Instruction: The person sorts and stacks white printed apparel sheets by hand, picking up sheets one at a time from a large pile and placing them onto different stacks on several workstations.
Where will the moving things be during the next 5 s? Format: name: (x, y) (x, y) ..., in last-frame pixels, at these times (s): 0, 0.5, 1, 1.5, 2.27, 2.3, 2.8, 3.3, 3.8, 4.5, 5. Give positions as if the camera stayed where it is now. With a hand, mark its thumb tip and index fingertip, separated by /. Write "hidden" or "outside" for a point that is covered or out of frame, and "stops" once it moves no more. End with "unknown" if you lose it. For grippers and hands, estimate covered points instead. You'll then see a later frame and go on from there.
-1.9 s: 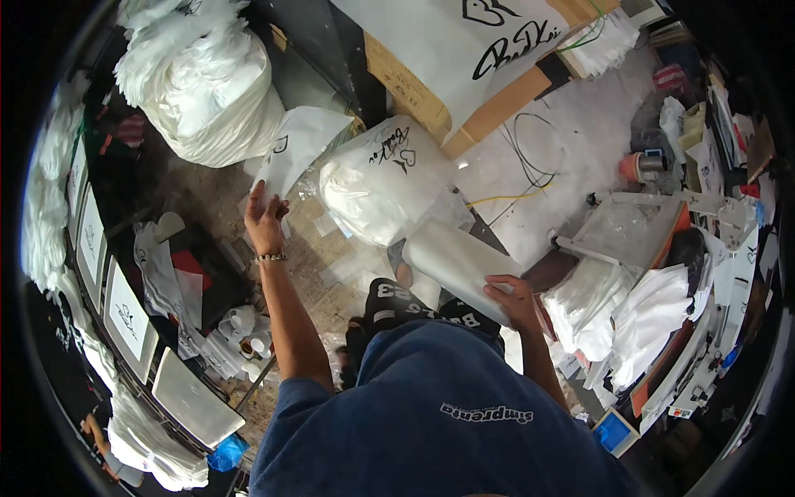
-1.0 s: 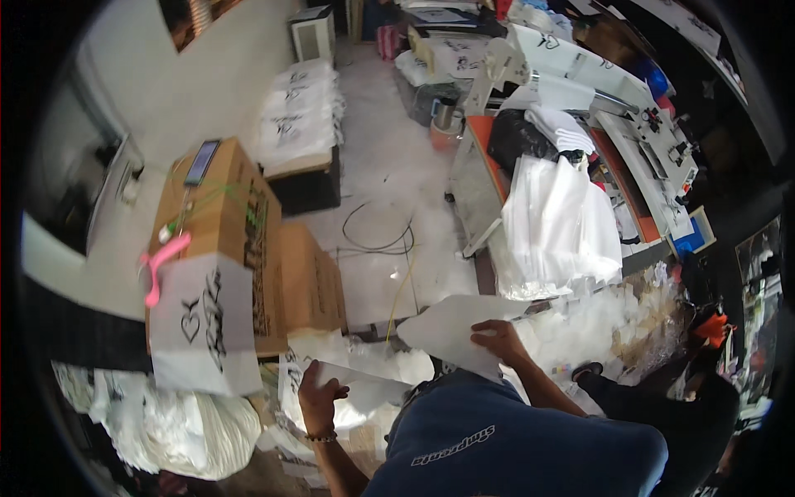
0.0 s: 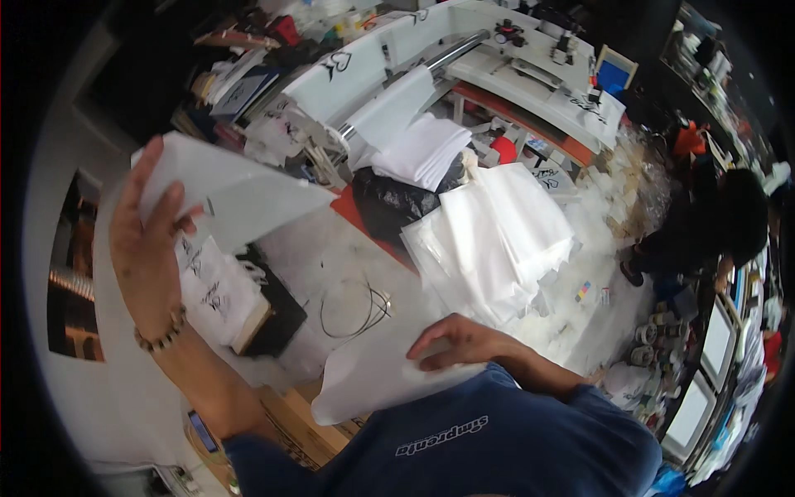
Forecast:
white sheet with black heart logo: (234, 193) (380, 24) (438, 13) (440, 8) outside (438, 3) (471, 61) (450, 67) (486, 68) hidden hidden
stack of blank white sheets: (383, 370) (523, 358) (592, 336) (594, 317) (591, 307) (592, 306) (588, 306) (585, 320) (582, 344) (630, 440) outside
left hand: (176, 184)/(165, 145) outside outside outside outside (398, 2)/outside (461, 94)/(450, 84) (449, 99)/(445, 95) (555, 200)/(553, 204) (617, 412)/(619, 412) outside
right hand: (427, 368)/(413, 356) (604, 394)/(607, 371) (637, 360)/(641, 351) (633, 335)/(635, 328) (630, 324)/(632, 316) (630, 324)/(632, 316) (627, 321)/(628, 314) (621, 341)/(623, 332) (609, 372)/(611, 363) (596, 479)/(615, 473) outside

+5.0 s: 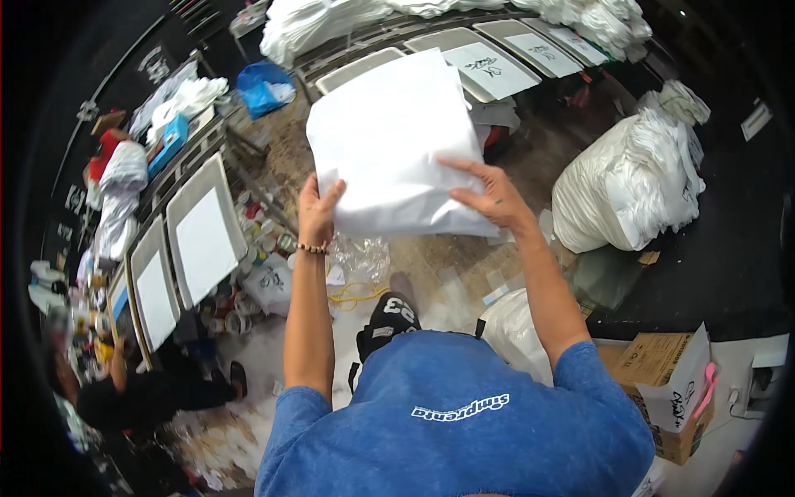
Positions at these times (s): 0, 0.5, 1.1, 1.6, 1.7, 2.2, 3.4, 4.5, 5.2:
stack of blank white sheets: (397, 149) (408, 132) (419, 135) (508, 179) (502, 185) (450, 167) (473, 157) (573, 178) (599, 168)
blank white sheet: hidden hidden (389, 80) (413, 94) (414, 94) (410, 84) (414, 81) (462, 66) (462, 66)
white sheet with black heart logo: (489, 70) (489, 70) (489, 70) (489, 70) (489, 70) (489, 70) (489, 70) (492, 71) (563, 11)
left hand: (342, 181)/(336, 170) (373, 129)/(363, 129) (362, 131)/(356, 137) (368, 133)/(361, 138) (370, 137)/(362, 141) (374, 137)/(367, 142) (404, 103)/(387, 94) (458, 88)/(461, 92) outside
right hand: (455, 194)/(443, 159) (447, 137)/(460, 134) (461, 152)/(469, 135) (537, 179)/(528, 178) (523, 176)/(514, 173) (450, 150)/(452, 158) (486, 161)/(487, 163) (574, 183)/(575, 185) (604, 177)/(604, 182)

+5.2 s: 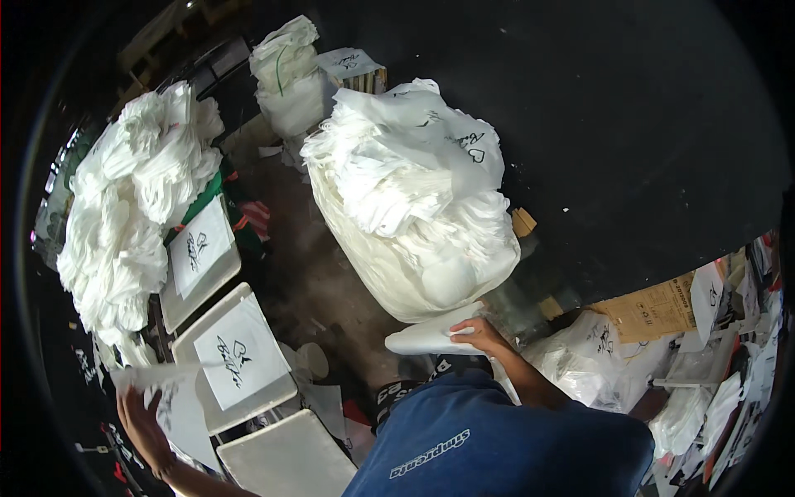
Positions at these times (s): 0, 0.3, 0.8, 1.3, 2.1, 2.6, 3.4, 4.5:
stack of blank white sheets: (432, 334) (451, 316) (502, 273) (488, 288) (497, 222) (343, 305) (329, 447) (403, 396)
white sheet with black heart logo: (178, 404) (203, 191) (344, 60) (407, 52) (412, 97) (412, 97) hidden hidden
blank white sheet: hidden hidden hidden hidden hidden hidden (350, 455) (323, 448)
left hand: (125, 402)/(123, 385) (131, 202)/(145, 186) (311, 17)/(313, 19) (372, 53)/(376, 52) (439, 197)/(434, 211) (314, 348)/(292, 344) (327, 493)/(325, 492) (329, 489)/(313, 491)
right hand: (452, 337)/(453, 329) (478, 313)/(477, 307) (533, 298)/(533, 292) (520, 298)/(523, 292) (529, 241)/(525, 224) (407, 304)/(376, 302) (341, 423)/(320, 407) (404, 371)/(399, 374)

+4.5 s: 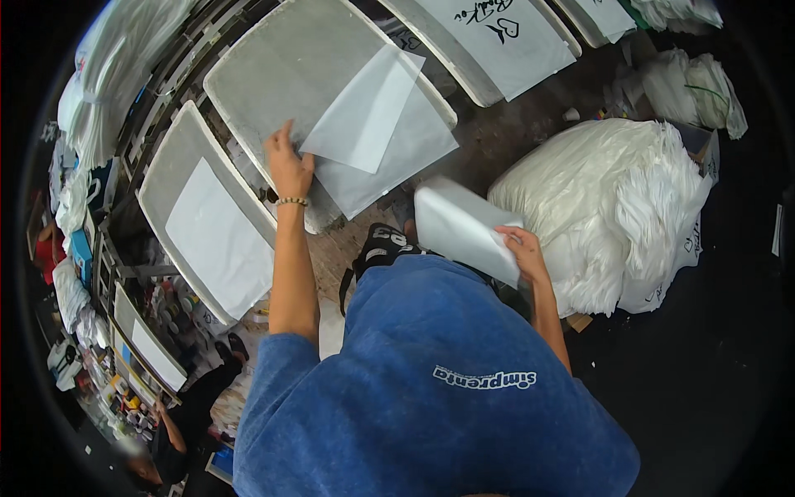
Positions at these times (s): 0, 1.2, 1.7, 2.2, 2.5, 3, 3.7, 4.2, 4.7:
stack of blank white sheets: (466, 230) (413, 195) (408, 192) (412, 192) (411, 192) (416, 192) (431, 184) (537, 196) (588, 196)
blank white sheet: (379, 130) (348, 122) (345, 119) (342, 120) (342, 119) (343, 120) (343, 122) (346, 105) (346, 105)
left hand: (305, 144)/(297, 122) (269, 109)/(263, 118) (252, 102)/(247, 106) (256, 103)/(251, 106) (256, 103)/(251, 106) (257, 104)/(239, 102) (344, 72)/(319, 53) (459, 112)/(450, 116) (563, 148)/(563, 169)
right hand: (503, 235)/(495, 227) (408, 167)/(409, 171) (405, 167)/(407, 170) (408, 167)/(410, 171) (406, 169)/(408, 172) (408, 168)/(411, 173) (446, 207)/(447, 200) (545, 227)/(547, 219) (614, 240)/(616, 230)

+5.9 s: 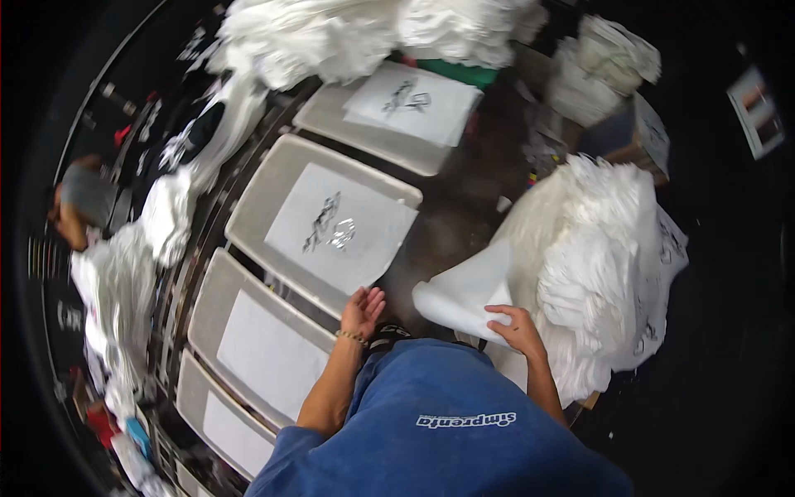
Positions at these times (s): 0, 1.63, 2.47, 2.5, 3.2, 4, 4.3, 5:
stack of blank white sheets: (470, 293) (462, 433) outside outside (441, 488) (428, 382) (432, 372) (404, 347)
white sheet with black heart logo: (338, 229) (281, 76) (610, 376) (609, 382) (495, 332) (442, 297) (398, 292) (419, 290)
left hand: (360, 288)/(368, 288) (231, 6)/(251, 4) (614, 423)/(598, 428) (604, 424)/(589, 433) (452, 348)/(450, 355) (398, 307)/(395, 308) (392, 304)/(387, 295) (405, 291)/(402, 277)
right hand: (491, 322)/(488, 308) (452, 461)/(463, 450) outside outside outside (444, 404)/(441, 393) (447, 384)/(444, 374) (412, 358)/(406, 350)

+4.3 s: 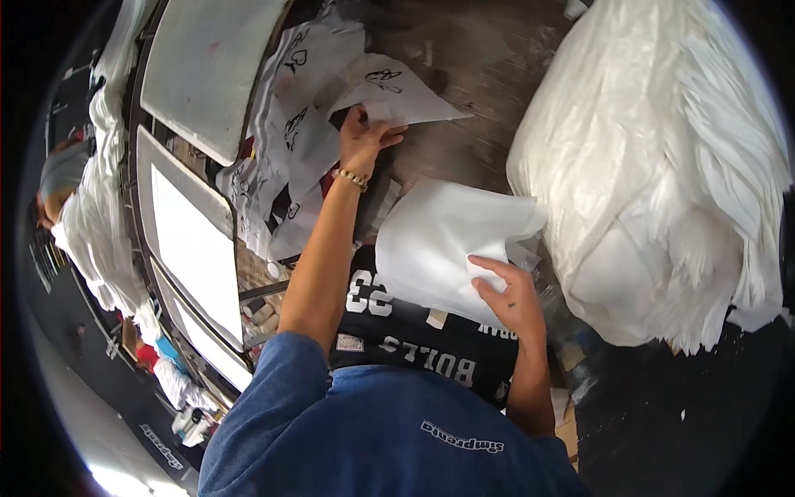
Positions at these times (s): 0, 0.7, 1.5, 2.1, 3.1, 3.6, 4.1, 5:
stack of blank white sheets: (453, 248) (421, 193) (509, 83) (520, 101) (522, 104) (527, 92) (537, 77) hidden
white sheet with black heart logo: (395, 92) (449, 101) (467, 14) outside outside outside outside hidden
left hand: (389, 116)/(383, 102) (427, 102)/(422, 81) outside outside outside outside (425, 31)/(421, 34) outside
right hand: (480, 278)/(476, 256) (433, 213)/(425, 198) (540, 129)/(531, 110) (554, 135)/(549, 125) (568, 141)/(560, 129) (568, 126)/(566, 114) (560, 95)/(563, 87) unknown

